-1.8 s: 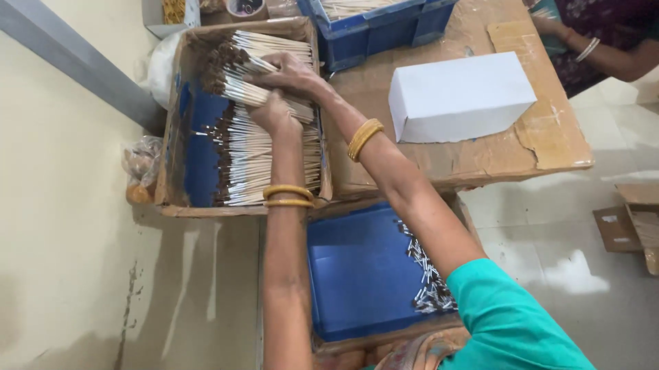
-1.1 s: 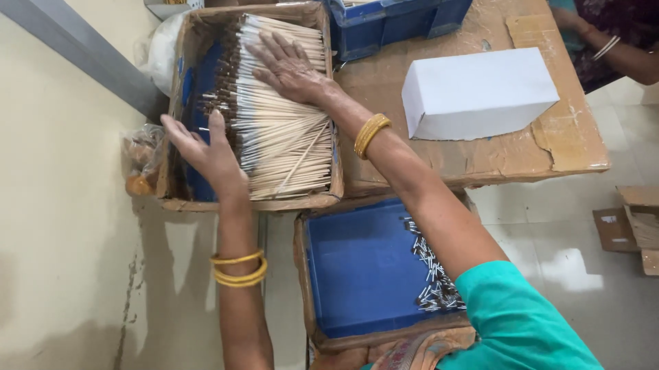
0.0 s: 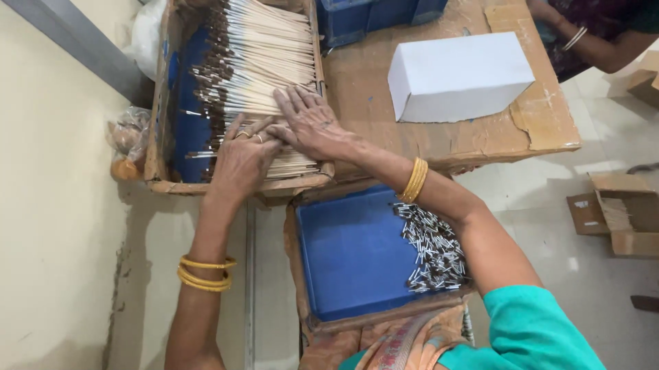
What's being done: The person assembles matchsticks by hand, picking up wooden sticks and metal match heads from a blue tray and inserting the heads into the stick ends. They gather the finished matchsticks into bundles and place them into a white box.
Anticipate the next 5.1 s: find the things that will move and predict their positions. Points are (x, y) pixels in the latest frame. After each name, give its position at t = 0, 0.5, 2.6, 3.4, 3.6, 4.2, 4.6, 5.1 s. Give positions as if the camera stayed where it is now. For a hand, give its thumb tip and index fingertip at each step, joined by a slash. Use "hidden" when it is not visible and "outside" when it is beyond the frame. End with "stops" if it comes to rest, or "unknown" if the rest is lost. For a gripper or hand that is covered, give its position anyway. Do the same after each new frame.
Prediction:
bundle of plain wooden sticks: hidden hidden outside outside outside (358, 28) (362, 77) (362, 97)
left hand: (275, 149)/(281, 141) (239, 164)/(221, 151) unknown
right hand: (272, 128)/(277, 87) (267, 143)/(267, 94) outside outside outside (347, 66)/(366, 21) (343, 90)/(358, 58) (347, 104)/(364, 72)

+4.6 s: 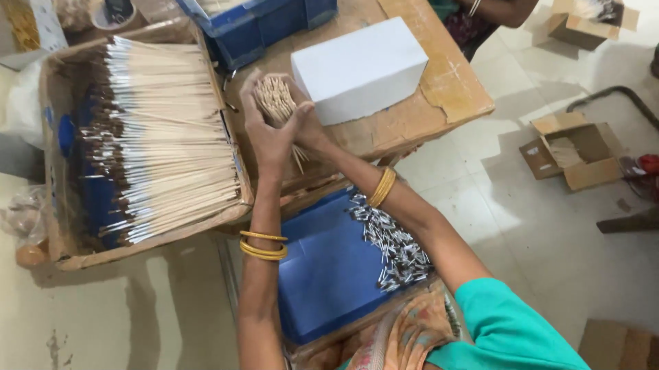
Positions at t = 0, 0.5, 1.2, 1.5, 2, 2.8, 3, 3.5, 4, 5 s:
bundle of plain wooden sticks: (276, 101) (277, 123) (274, 131) (285, 133) (264, 131) (312, 242) (314, 245) (375, 304) (324, 254) (323, 245)
left hand: (313, 109)/(259, 75) (320, 131)/(260, 91) (310, 128)/(290, 123) (318, 136)/(293, 117) (293, 119)/(264, 112) (323, 239)/(314, 227) (328, 240)/(318, 227) (376, 311)/(384, 302) (338, 263)/(337, 242) (340, 250)/(335, 233)
right hand: (263, 116)/(268, 82) (266, 131)/(273, 97) (284, 154)/(272, 120) (298, 172)/(278, 143) (286, 173)/(284, 133) (337, 234)/(325, 247) (339, 233)/(330, 243) (351, 278)/(351, 280) (397, 265)/(386, 257) (415, 237)/(411, 232)

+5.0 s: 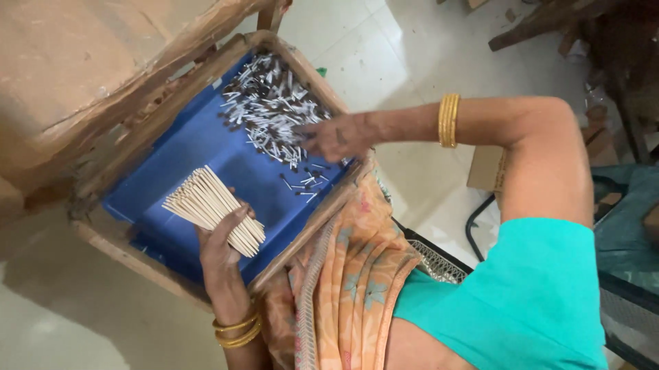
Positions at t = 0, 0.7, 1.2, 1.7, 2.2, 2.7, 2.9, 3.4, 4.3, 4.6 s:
smaller bundle of plain wooden sticks: hidden hidden hidden hidden hidden hidden hidden (249, 175) (262, 171) (275, 214)
right hand: (332, 154)/(326, 149) (337, 165)/(334, 162) (317, 191)/(304, 189) (281, 173)/(263, 169) (240, 168)/(228, 165) (237, 193)/(233, 188) (238, 193)/(237, 190) (241, 193)/(239, 191) (248, 163)/(246, 172) (262, 213)/(236, 220)

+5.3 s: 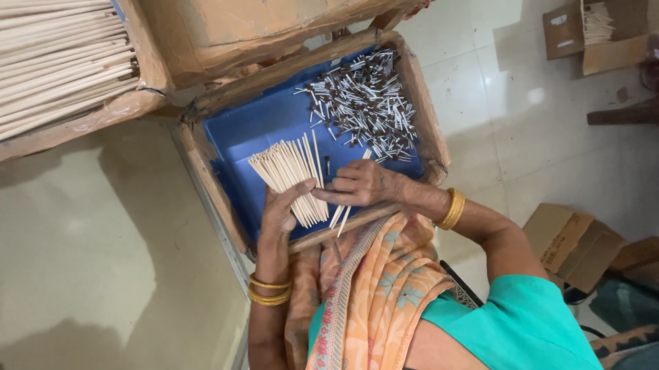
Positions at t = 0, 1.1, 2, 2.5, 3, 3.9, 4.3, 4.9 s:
smaller bundle of plain wooden sticks: (351, 191) (339, 156) (348, 193) (344, 193) (349, 157) (343, 165) (335, 161) (347, 156)
left hand: (310, 184)/(303, 167) (319, 183)/(310, 166) (315, 186)/(306, 169) (315, 186)/(308, 172) (319, 188)/(309, 169) (318, 187)/(310, 171) (325, 187)/(313, 168) (326, 187)/(314, 172)
right hand: (337, 188)/(313, 190) (330, 153)/(325, 152) (339, 193)/(318, 192) (329, 185)/(331, 174) (338, 157)/(336, 160) (328, 179)/(329, 160) (324, 171)/(321, 169) (335, 156)/(334, 159)

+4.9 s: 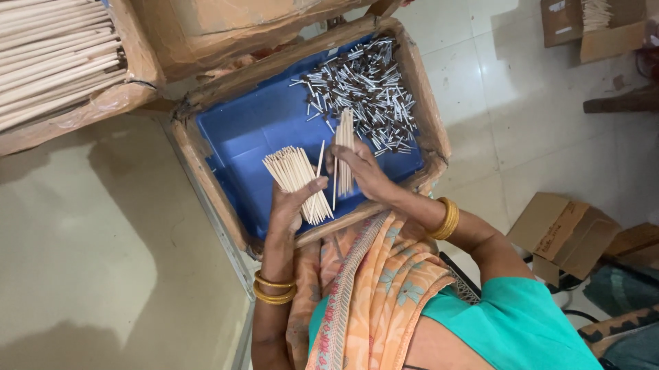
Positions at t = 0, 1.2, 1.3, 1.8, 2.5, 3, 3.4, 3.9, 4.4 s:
smaller bundle of plain wooden sticks: (345, 152) (353, 193) (355, 195) (356, 197) (357, 149) (346, 194) (337, 159) stops
right hand: (333, 152)/(332, 155) (338, 198)/(321, 194) (336, 190)/(329, 189) (338, 197)/(329, 191) (342, 145)/(339, 152) (335, 188)/(334, 178) (322, 175)/(324, 174) (322, 173)/(320, 167) (324, 169)/(327, 172)

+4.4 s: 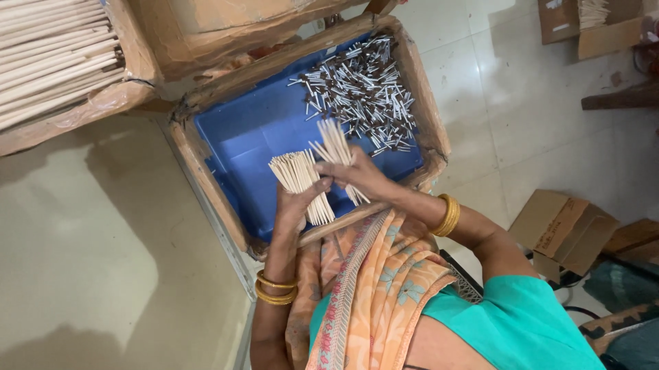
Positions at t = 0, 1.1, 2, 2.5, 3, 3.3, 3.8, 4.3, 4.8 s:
smaller bundle of plain wooden sticks: (340, 158) (342, 160) (353, 200) (351, 178) (369, 143) (363, 201) (363, 189) (360, 191) (357, 189)
right hand: (323, 167)/(326, 169) (325, 168)/(324, 168) (352, 202)/(329, 195) (341, 181)/(343, 166) (356, 147)/(352, 150) (357, 202)/(336, 188) (356, 196)/(336, 187) (354, 193)/(335, 188) (350, 189)/(331, 187)

